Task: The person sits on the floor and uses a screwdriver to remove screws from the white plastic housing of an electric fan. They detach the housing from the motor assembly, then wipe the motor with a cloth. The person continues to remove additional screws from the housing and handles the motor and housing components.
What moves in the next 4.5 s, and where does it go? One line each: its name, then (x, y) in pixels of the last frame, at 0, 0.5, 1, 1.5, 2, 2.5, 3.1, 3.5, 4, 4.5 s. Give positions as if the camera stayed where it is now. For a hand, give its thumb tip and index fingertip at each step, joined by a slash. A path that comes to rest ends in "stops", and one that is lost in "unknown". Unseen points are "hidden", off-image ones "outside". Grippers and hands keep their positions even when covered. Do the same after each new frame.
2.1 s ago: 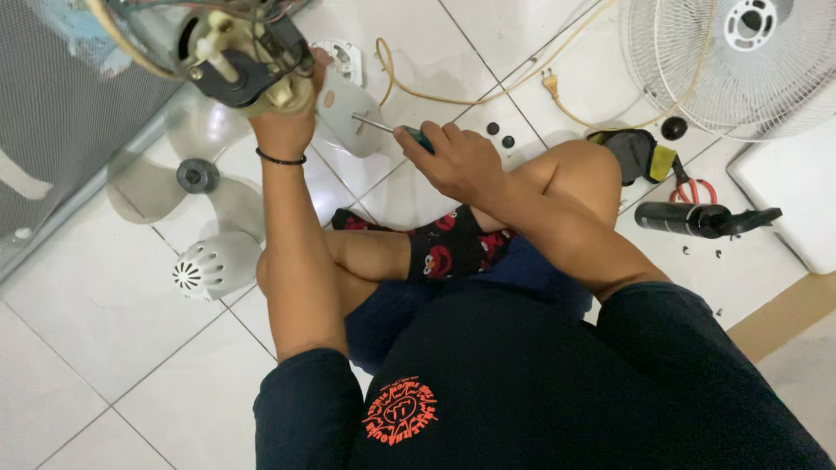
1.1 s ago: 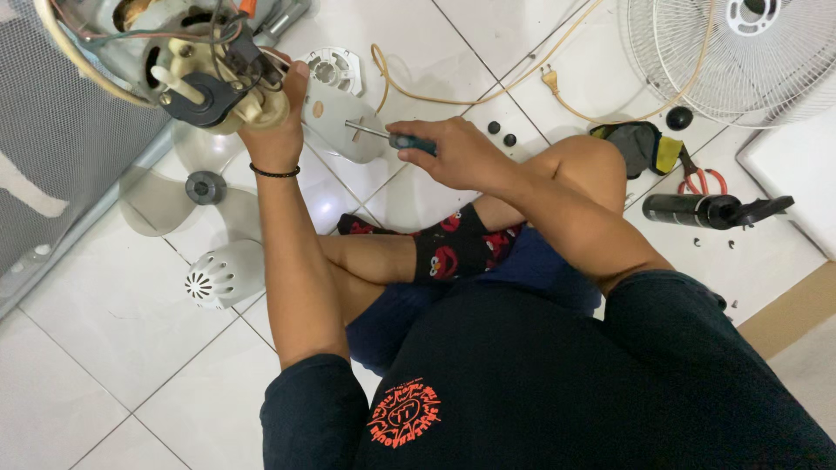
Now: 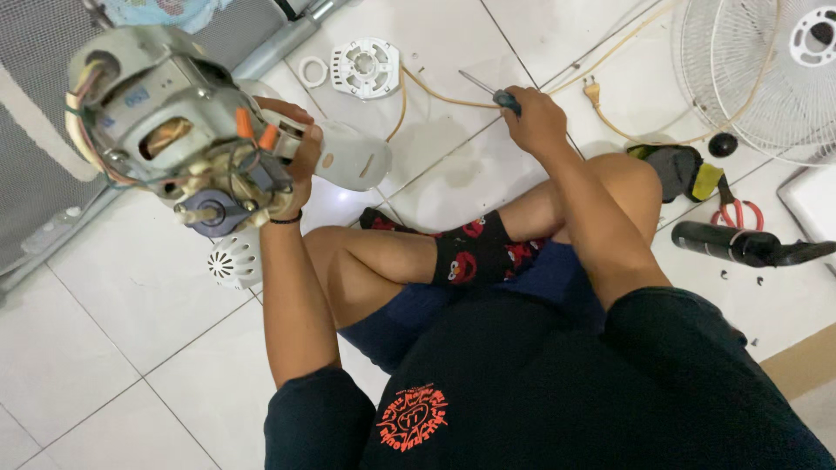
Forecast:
fan motor with white plastic housing: (255, 137) (270, 144) (218, 125) (321, 156) (357, 146) (372, 152) (391, 141) stops
screwdriver with teal handle: (498, 95) (467, 84) (484, 90) (546, 143) (547, 179) (523, 177) (523, 176) (499, 199) (497, 211) (494, 211)
small metal screw: hidden (428, 71) (438, 68) (499, 100) hidden hidden (481, 134) (457, 164) (450, 181) (442, 182)
left hand: (310, 129)/(275, 96) (331, 140)/(299, 107) (280, 109)/(256, 97) (299, 136)/(268, 133) (316, 131)/(302, 126) (332, 135)/(331, 132) (346, 132)/(350, 143) (412, 169)/(425, 167) (444, 179)/(455, 177) (435, 182)/(442, 168)
right hand: (503, 111)/(506, 92) (475, 99)/(474, 81) (490, 103)/(491, 82) (550, 162)/(557, 137) (553, 198)/(559, 174) (530, 197)/(532, 173) (530, 197)/(530, 173) (506, 216)/(505, 194) (506, 227)/(504, 204) (504, 229)/(502, 204)

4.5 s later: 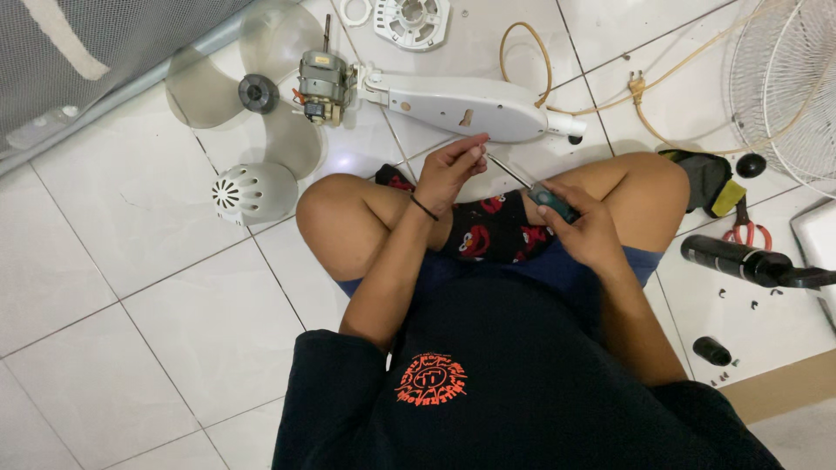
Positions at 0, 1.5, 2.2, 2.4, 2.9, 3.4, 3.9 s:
fan motor with white plastic housing: (431, 101) (431, 101) (431, 101) (431, 101) (430, 108) (435, 104) (443, 112)
screwdriver with teal handle: (536, 191) (533, 188) (528, 196) (526, 192) (512, 169) (534, 167) (543, 123)
small metal screw: (485, 151) (490, 149) (501, 148) (505, 144) (501, 116) (526, 110) (510, 81)
left hand: (476, 151)/(484, 137) (484, 145)/(492, 147) (494, 142)/(502, 145) (495, 140)/(502, 143) (458, 130)/(472, 81) (449, 135)/(467, 73) (461, 139)/(463, 78)
right hand: (543, 210)/(544, 184) (538, 209)/(543, 181) (543, 204)/(532, 192) (540, 204)/(532, 193) (517, 183)/(515, 175) (538, 184)/(540, 173) (554, 148)/(569, 126)

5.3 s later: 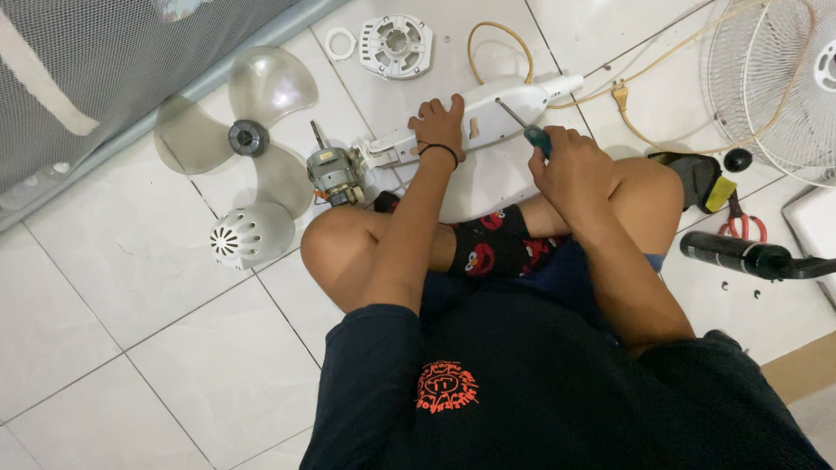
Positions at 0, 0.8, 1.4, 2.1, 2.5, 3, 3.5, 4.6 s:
screwdriver with teal handle: (529, 131) (517, 120) (517, 118) (522, 132) (519, 142) (514, 140) (512, 144) (507, 141)
left hand: (456, 156)/(455, 99) (458, 159)/(455, 102) (456, 156)/(455, 103) (453, 131)/(454, 101) (459, 135)/(451, 96) (478, 132)/(455, 85) (489, 126)/(469, 70) (483, 120)/(467, 67)
right hand: (539, 149)/(548, 135) (522, 135)/(526, 122) (526, 136)/(536, 125) (521, 161)/(550, 140) (510, 163)/(542, 153) (521, 149)/(535, 151) (509, 163)/(531, 154) (508, 152)/(519, 161)

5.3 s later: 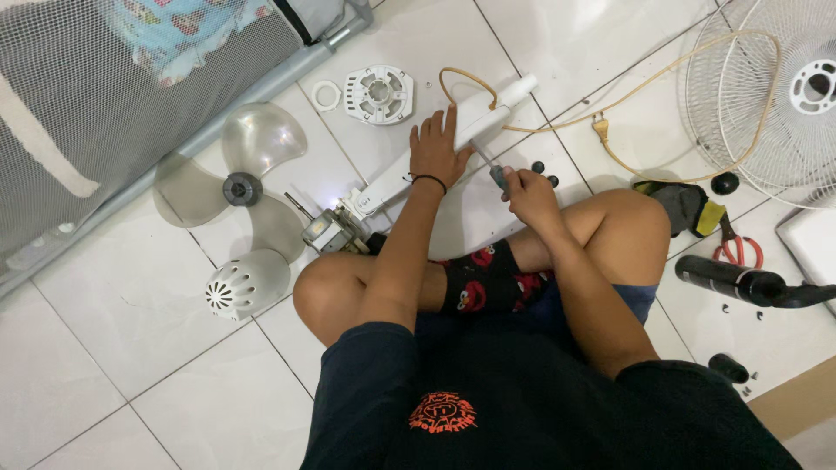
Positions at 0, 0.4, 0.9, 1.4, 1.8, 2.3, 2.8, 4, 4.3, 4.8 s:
right hand: (504, 173)/(506, 190) (499, 177)/(506, 193) (495, 181)/(508, 187) (491, 186)/(511, 181) (491, 184)/(513, 177) (492, 183)/(514, 177) (496, 179)/(511, 181) (489, 183)/(514, 172) (494, 174)/(504, 184) (494, 173)/(503, 183)

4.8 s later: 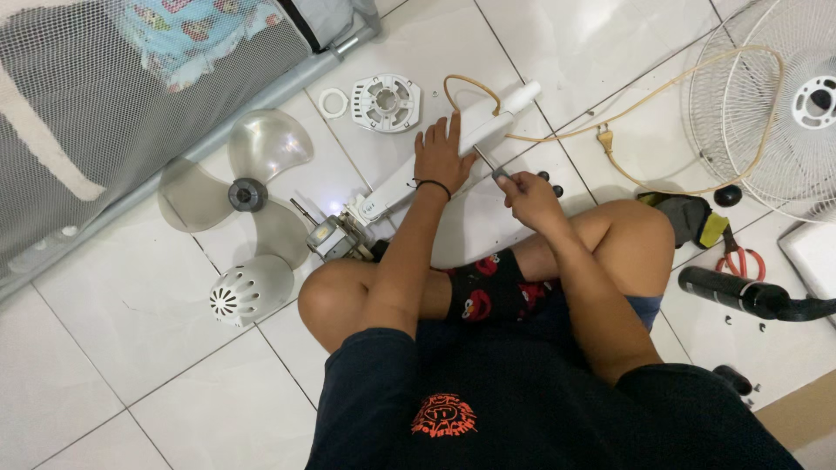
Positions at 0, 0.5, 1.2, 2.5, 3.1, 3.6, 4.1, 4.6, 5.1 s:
screwdriver with teal handle: (498, 174) (498, 175) (497, 173) (541, 200) (539, 196) (551, 200) (508, 238) (513, 242) (518, 239)
white slotted motor cover plate: (385, 103) (385, 103) (385, 103) (373, 86) (339, 137) stops
small metal screw: (435, 94) (435, 94) (435, 94) (435, 94) (435, 94) (421, 93) (471, 201) (474, 206) (481, 208)
left hand: (474, 160)/(454, 112) (475, 159)/(455, 112) (475, 159)/(455, 112) (380, 101)/(363, 77) (408, 95)/(399, 86) (414, 88)/(413, 89) (462, 198)/(467, 195) (465, 204)/(471, 195) (470, 204)/(473, 192)
right hand: (499, 180)/(507, 190) (494, 184)/(497, 165) (496, 183)/(496, 166) (545, 217)/(545, 199) (542, 216)/(546, 196) (554, 221)/(559, 199) (517, 257)/(514, 231) (526, 262)/(525, 238) (530, 260)/(527, 232)

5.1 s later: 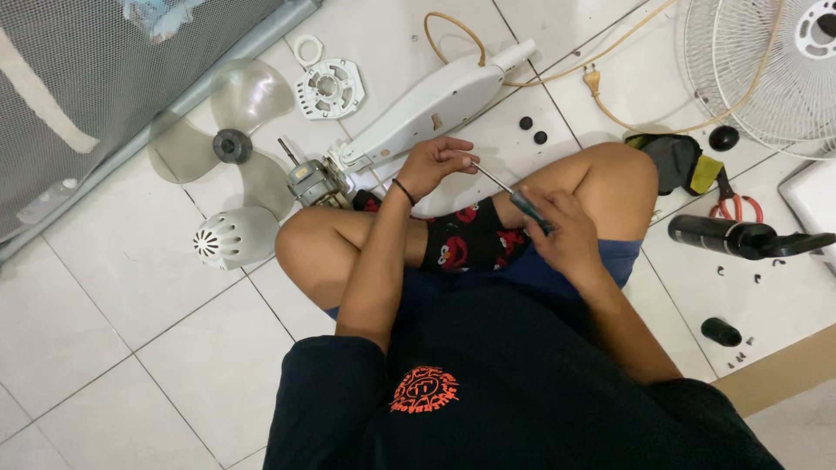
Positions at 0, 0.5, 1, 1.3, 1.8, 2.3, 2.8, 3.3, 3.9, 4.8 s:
fan motor with white plastic housing: (402, 124) (401, 119) (396, 114) stops
screwdriver with teal handle: (515, 197) (524, 175) (495, 146) (489, 143) (480, 136) (475, 133) (476, 131) (486, 130) stops
small metal screw: (474, 163) (486, 130) (459, 105) (450, 102) hidden hidden hidden hidden hidden hidden
left hand: (466, 160)/(470, 148) (445, 148)/(430, 69) (431, 132)/(411, 59) (432, 134)/(413, 59) (432, 133)/(412, 61) (432, 133)/(412, 59) (434, 135)/(415, 60) stops
right hand: (528, 220)/(524, 189) (532, 196)/(538, 170) (502, 166)/(510, 142) (494, 162)/(502, 138) (486, 154)/(495, 132) (479, 151)/(488, 130) (482, 154)/(480, 131) (492, 143)/(508, 145) (487, 140)/(504, 149) (478, 150)/(508, 140)

